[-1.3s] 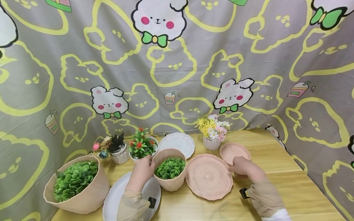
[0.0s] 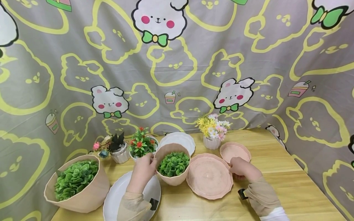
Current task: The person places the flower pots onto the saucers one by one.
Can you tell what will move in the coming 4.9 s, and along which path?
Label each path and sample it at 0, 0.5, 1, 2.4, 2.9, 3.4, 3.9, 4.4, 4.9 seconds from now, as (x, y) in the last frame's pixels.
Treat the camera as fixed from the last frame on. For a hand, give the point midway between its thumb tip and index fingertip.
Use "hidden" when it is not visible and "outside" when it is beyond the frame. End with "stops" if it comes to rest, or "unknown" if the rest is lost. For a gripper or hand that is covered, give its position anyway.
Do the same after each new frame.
small peach pot with green leaves: (173, 165) (179, 164) (184, 162) (203, 166) (206, 167) stops
left hand: (155, 160) (161, 158) (166, 158) (186, 161) (189, 161) (191, 160) (191, 160) (189, 159) (184, 158)

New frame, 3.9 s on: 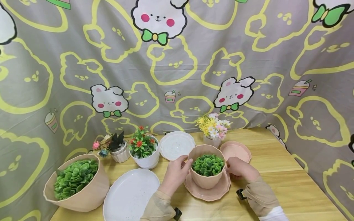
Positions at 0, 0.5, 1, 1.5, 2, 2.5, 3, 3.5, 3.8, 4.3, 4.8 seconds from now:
left hand: (191, 159) (189, 159) (185, 157) (178, 153) (169, 150) (165, 149) (171, 150) (176, 150) (179, 149) (183, 145) (184, 140)
right hand: (231, 173) (231, 173) (232, 171) (233, 170) (234, 168) (237, 167) (240, 165) (243, 164) (244, 163) (247, 162) (250, 162)

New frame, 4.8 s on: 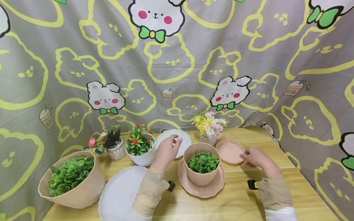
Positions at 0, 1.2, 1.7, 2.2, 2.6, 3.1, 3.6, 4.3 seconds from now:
left hand: (180, 137) (186, 131) (189, 131) (193, 130) (195, 128) (196, 132) (199, 133) (201, 131)

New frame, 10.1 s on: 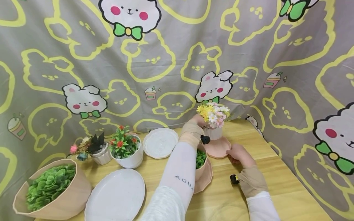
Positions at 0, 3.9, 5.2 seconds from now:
white pot with yellow, white and pink flowers: (213, 121) hidden (219, 135)

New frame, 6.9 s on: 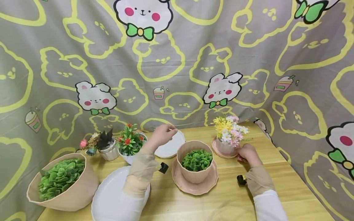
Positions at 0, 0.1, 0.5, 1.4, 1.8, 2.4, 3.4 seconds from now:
white pot with yellow, white and pink flowers: (228, 136) (229, 136) (232, 134) (241, 132) stops
small pink saucer: (226, 148) (226, 148) (229, 146) (237, 144) stops
left hand: (177, 131) (172, 135) (166, 146) (168, 163) (169, 167) (170, 170) (173, 172)
right hand: (239, 155) (239, 154) (242, 153) (250, 151) (252, 150) (249, 154) (221, 167)

